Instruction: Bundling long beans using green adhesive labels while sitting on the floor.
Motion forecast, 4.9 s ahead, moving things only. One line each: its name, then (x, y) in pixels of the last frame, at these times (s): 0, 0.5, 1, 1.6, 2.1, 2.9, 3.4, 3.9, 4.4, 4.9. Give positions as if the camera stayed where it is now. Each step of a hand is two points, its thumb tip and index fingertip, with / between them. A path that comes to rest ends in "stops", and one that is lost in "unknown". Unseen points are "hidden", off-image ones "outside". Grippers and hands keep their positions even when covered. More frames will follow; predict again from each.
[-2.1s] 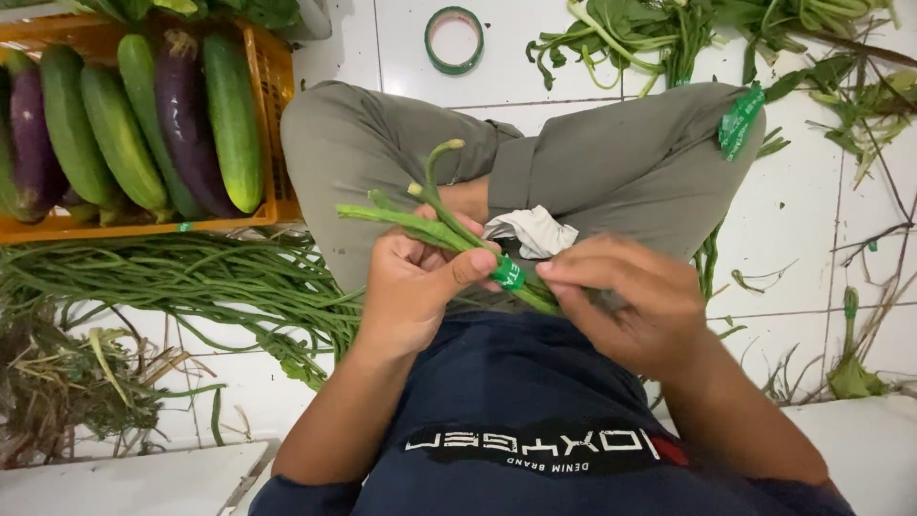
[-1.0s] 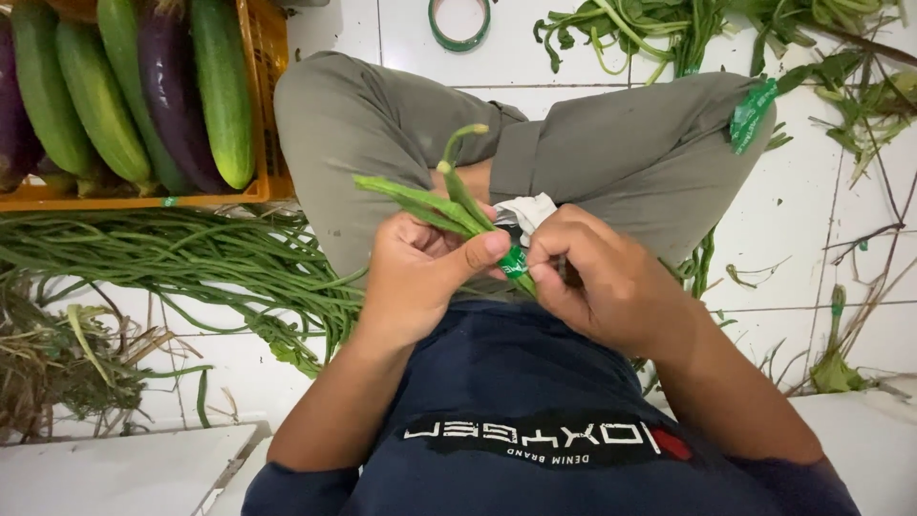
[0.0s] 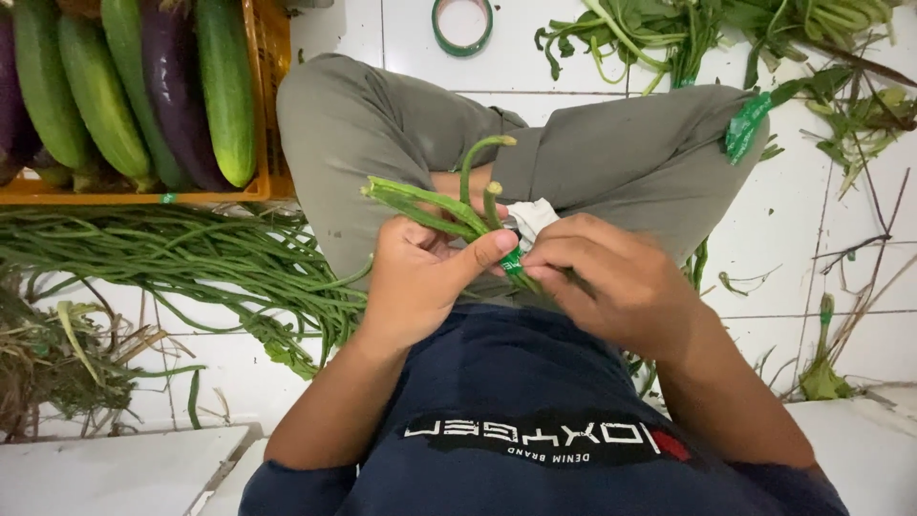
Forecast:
bunch of long beans: (502, 254) (520, 249) (550, 259) (562, 273) (569, 265) (464, 275) (278, 294) (227, 255) hidden hidden
green adhesive label: (512, 261) (536, 258) (544, 245) (591, 173) (799, 103) hidden hidden hidden hidden hidden
left hand: (502, 246)/(500, 216) (527, 244)/(519, 218) (521, 237)/(512, 235) (428, 213)/(470, 246) (418, 200)/(446, 216) (310, 166)/(356, 208) (55, 285)/(107, 282) outside (193, 228)/(158, 219) (288, 172)/(270, 150)
right hand: (534, 271)/(533, 262) (563, 247)/(549, 262) (589, 224)/(577, 232) (627, 159)/(619, 161) (808, 116)/(812, 116) (495, 312)/(489, 254) (430, 296)/(454, 305) (297, 294)/(258, 236) (521, 198)/(510, 167) (733, 244)/(755, 238)

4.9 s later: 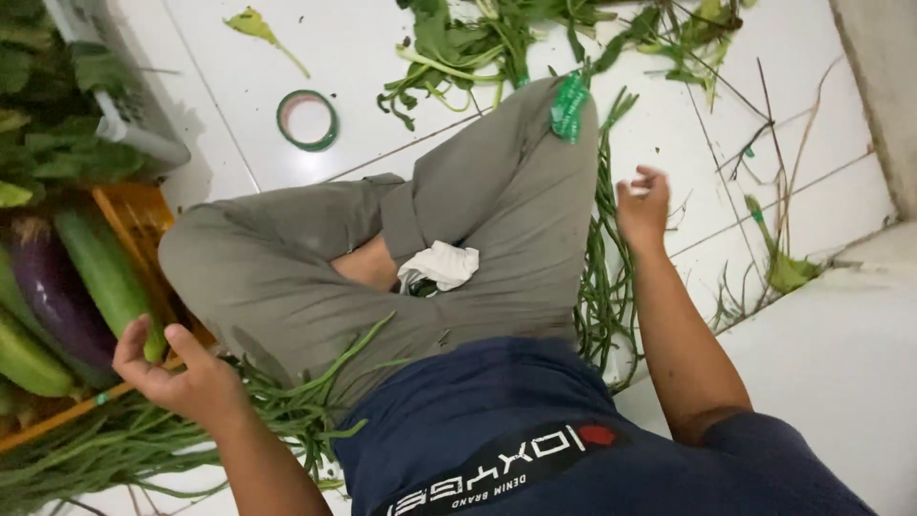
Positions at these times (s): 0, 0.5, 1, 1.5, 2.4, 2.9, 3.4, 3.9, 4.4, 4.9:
bunch of long beans: (605, 229) (605, 229) (600, 207) (725, 183) (361, 338) (365, 335) (356, 343) (365, 342) (365, 348) (368, 353)
green adhesive label: hidden (602, 112) (629, 102) (872, 76) (347, 330) (354, 321) (345, 331) (351, 333) (356, 342) (346, 341)
left hand: (168, 333)/(140, 323) (164, 335)/(139, 325) (153, 356)/(130, 351) (162, 350)/(142, 343) (329, 339)/(321, 296) (338, 352)/(319, 294) (317, 343)/(287, 273) (315, 342)/(305, 288) (334, 358)/(320, 312) (331, 343)/(317, 327)
right hand: (619, 187)/(635, 173) (611, 159)/(612, 161) (620, 115)/(618, 117) (837, 81)/(864, 70) (392, 337)/(355, 307) (391, 333)/(377, 314) (393, 343)/(381, 324) (392, 350)/(375, 316) (396, 341)/(380, 317) (399, 368)/(357, 308)

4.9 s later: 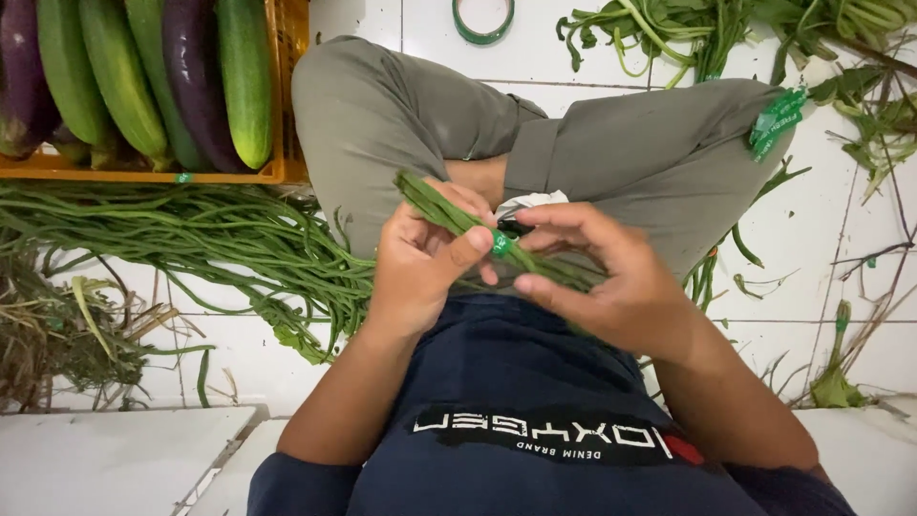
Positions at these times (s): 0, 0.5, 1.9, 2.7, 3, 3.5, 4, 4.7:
bunch of long beans: (533, 264) (542, 273) (580, 290) (587, 274) (590, 272) (598, 259) (578, 248) (596, 247)
green adhesive label: (500, 244) (508, 258) (560, 269) (576, 264) (571, 255) (579, 253) (587, 244) (607, 222)
left hand: (485, 238)/(472, 216) (486, 242)/(497, 205) (540, 263)/(538, 240) (571, 263)/(575, 246) (557, 256)/(557, 236) (573, 255)/(576, 237) (578, 245)/(583, 249) (570, 244)/(568, 222)
right hand: (524, 296)/(521, 219) (572, 268)/(543, 225) (597, 281)/(590, 266) (586, 255)/(587, 265) (602, 258)/(593, 258) (592, 250)/(590, 261) (615, 230)/(596, 246) (632, 214)/(617, 225)

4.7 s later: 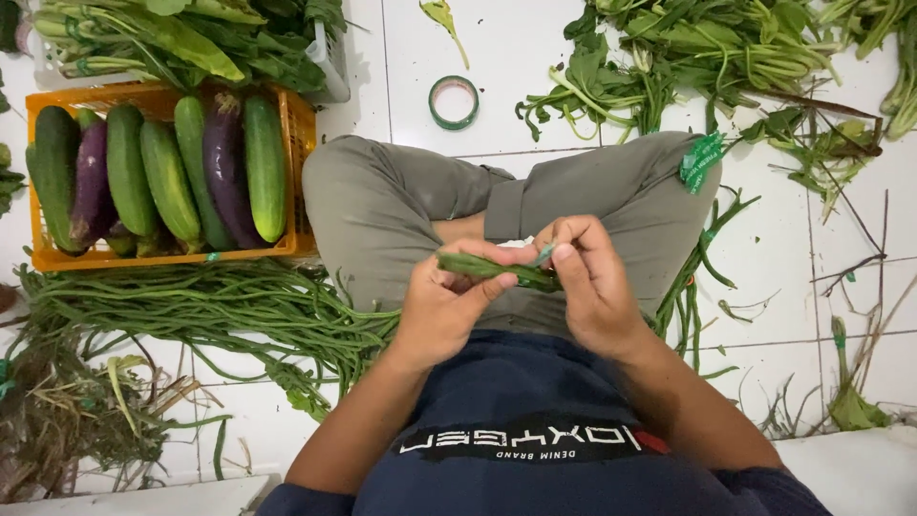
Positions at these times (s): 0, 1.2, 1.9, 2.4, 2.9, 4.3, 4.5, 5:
bunch of long beans: (537, 278) (535, 294) (481, 289) (339, 302) (263, 336) hidden hidden hidden
green adhesive label: (543, 257) (761, 137) hidden hidden hidden hidden hidden hidden
bunch of long beans with green label: (686, 275) (686, 275) (686, 275) (686, 275) (686, 275) (686, 275) (686, 275) (703, 297)
left hand: (515, 277)/(511, 260) (455, 278)/(434, 279) (418, 252)/(410, 249) (194, 281)/(182, 262) (103, 337)/(112, 328) (445, 327)/(437, 281) (416, 353)/(429, 330) (402, 316)/(391, 272)
right hand: (560, 248)/(552, 258) (775, 141)/(776, 140) (503, 326)/(493, 254) (428, 322)/(429, 332) (357, 368)/(346, 335) (678, 270)/(716, 265) (693, 281)/(721, 267) (720, 220)/(751, 207)

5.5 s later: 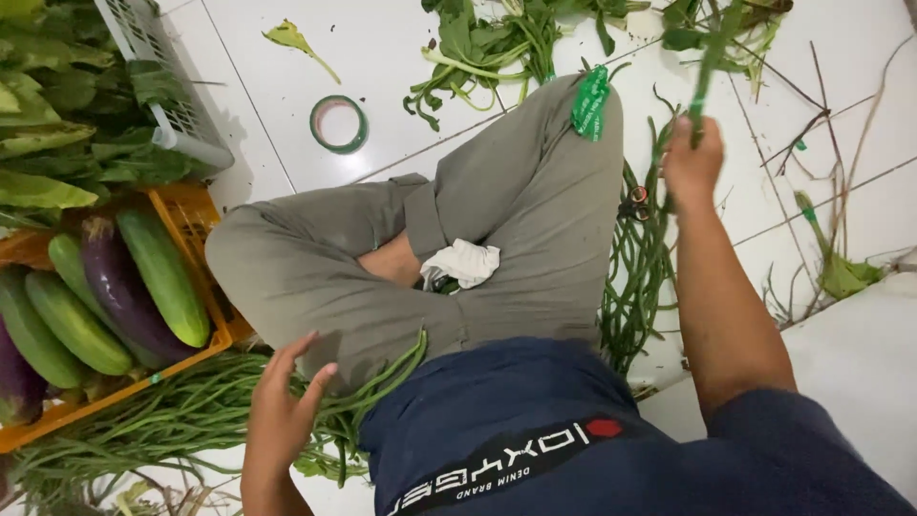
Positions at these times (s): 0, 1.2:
bunch of long beans with green label: (662, 229) (373, 346)
left hand: (335, 373)/(316, 338) (323, 335)/(321, 318)
right hand: (684, 121)/(680, 123) (409, 335)/(398, 317)

